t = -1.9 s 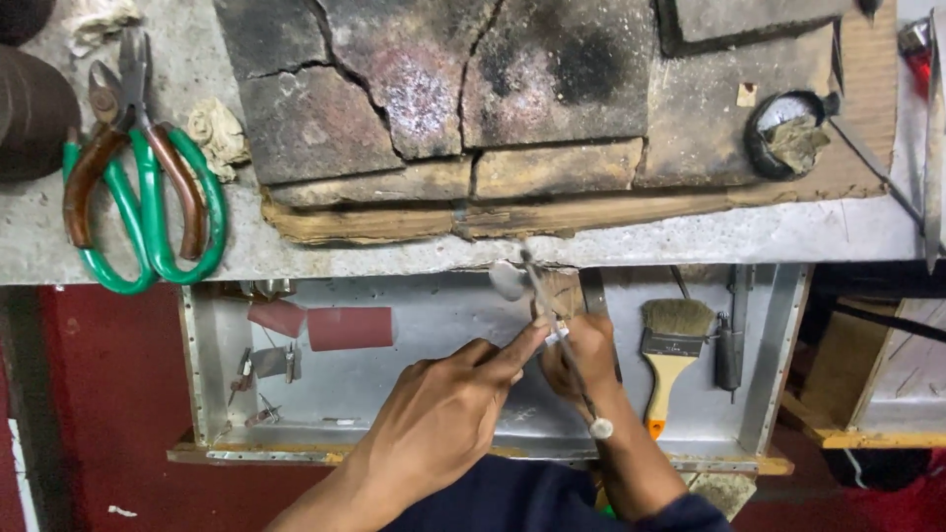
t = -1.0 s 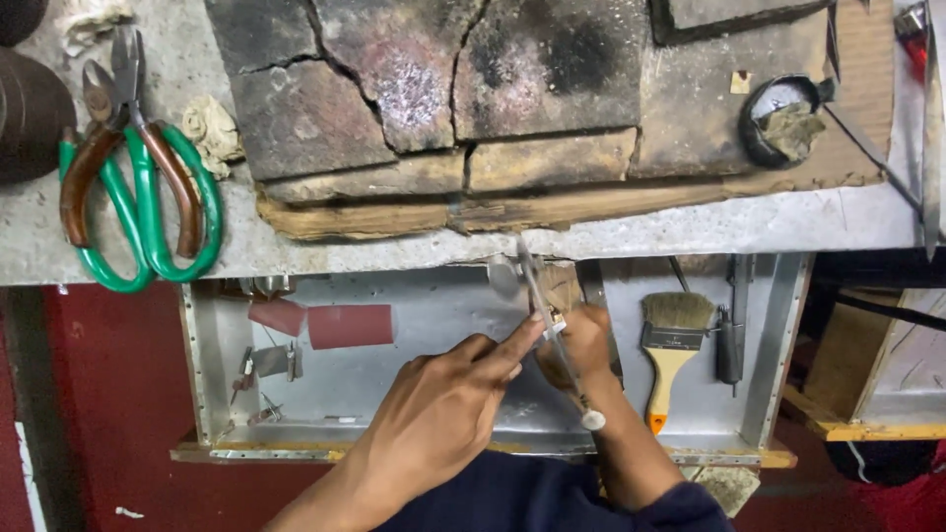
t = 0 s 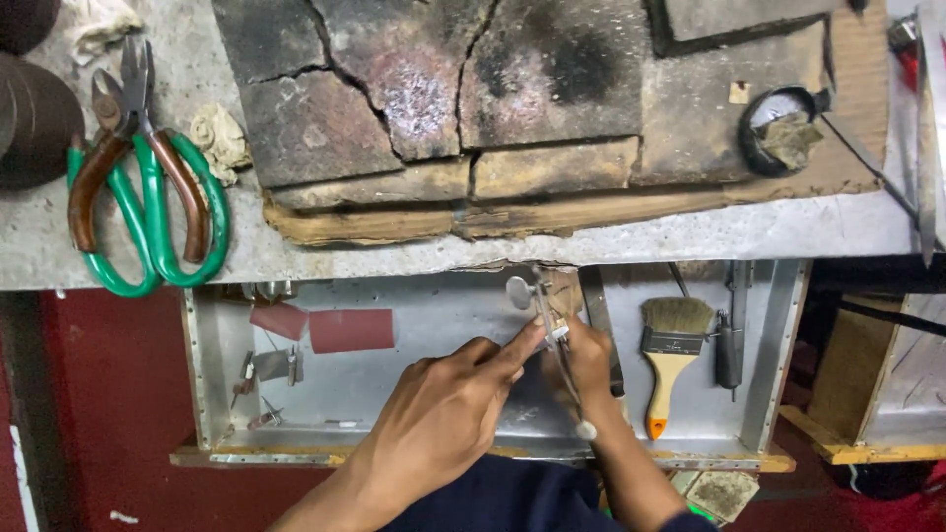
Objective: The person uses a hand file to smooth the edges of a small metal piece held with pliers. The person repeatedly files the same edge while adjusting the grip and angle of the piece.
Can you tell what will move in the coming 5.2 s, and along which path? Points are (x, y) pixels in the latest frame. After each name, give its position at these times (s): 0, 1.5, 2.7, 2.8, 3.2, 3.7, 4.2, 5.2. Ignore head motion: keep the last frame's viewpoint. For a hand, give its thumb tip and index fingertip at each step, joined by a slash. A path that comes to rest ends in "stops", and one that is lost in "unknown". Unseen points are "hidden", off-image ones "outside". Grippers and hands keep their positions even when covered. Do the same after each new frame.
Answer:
jeweler's saw: (560, 352) (569, 360) (561, 334) (558, 331) (559, 331) (576, 325) (567, 326) (567, 344)
right hand: (554, 340)/(560, 344) (561, 349)/(561, 348) (555, 319)/(568, 349) (555, 316)/(566, 347) (555, 315)/(566, 347) (563, 327)/(562, 344) (557, 313)/(566, 344) (559, 334)/(563, 346)

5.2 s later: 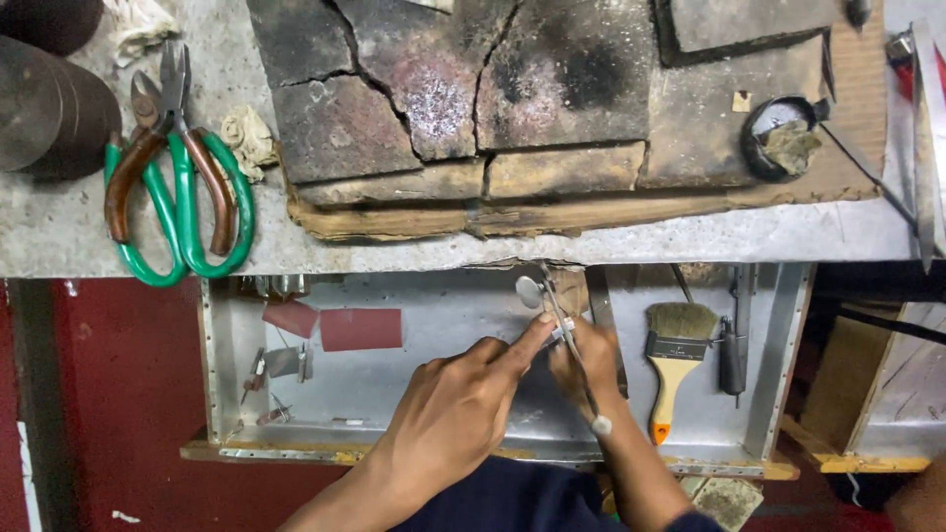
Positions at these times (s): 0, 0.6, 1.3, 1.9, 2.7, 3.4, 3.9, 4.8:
jeweler's saw: (572, 347) (582, 365) (574, 358) (819, 325) (801, 250) (812, 266) (818, 328) (580, 345)
small silver metal piece: (563, 328) (566, 329) (562, 329) (545, 357) (537, 349) (539, 346) (550, 338) (567, 332)
left hand: (509, 378)/(544, 319) (512, 377)/(547, 321) (512, 378)/(549, 318) (496, 402)/(537, 342) (492, 393)/(527, 336) (493, 391)/(529, 335) (504, 385)/(541, 329) (502, 387)/(551, 321)
right hand: (564, 338)/(568, 350) (568, 349)/(568, 355) (565, 342)/(568, 359) (659, 335)/(648, 362) (701, 271)/(661, 300) (709, 286)/(670, 313) (674, 320)/(647, 325) (560, 324)/(550, 304)

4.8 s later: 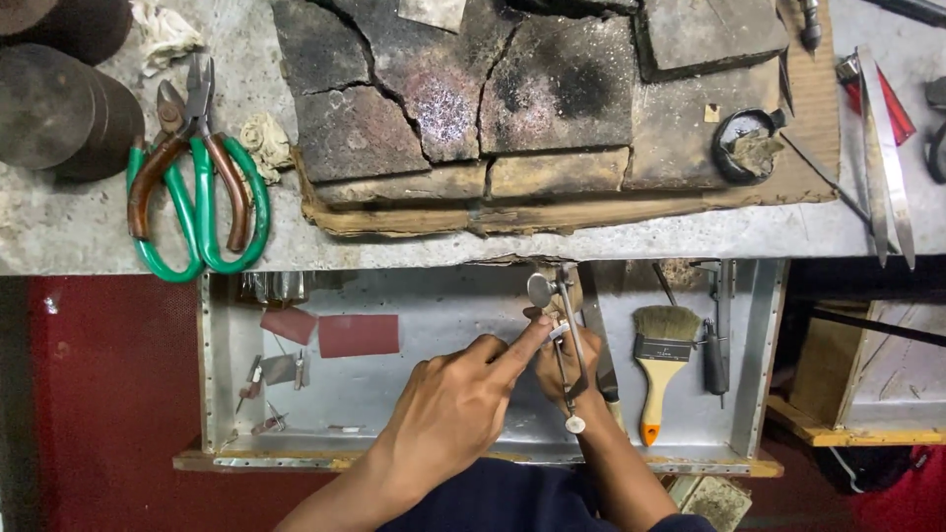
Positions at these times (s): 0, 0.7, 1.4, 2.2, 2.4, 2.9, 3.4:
jeweler's saw: (571, 346) (568, 352) (561, 343) (567, 366) (559, 351) (565, 365) (571, 367)
right hand: (551, 326)/(541, 307) (557, 348)/(555, 341) (551, 333)/(545, 323) (553, 350)/(552, 365) (551, 345)/(557, 351) (553, 360)/(544, 351) (563, 362)/(560, 366)

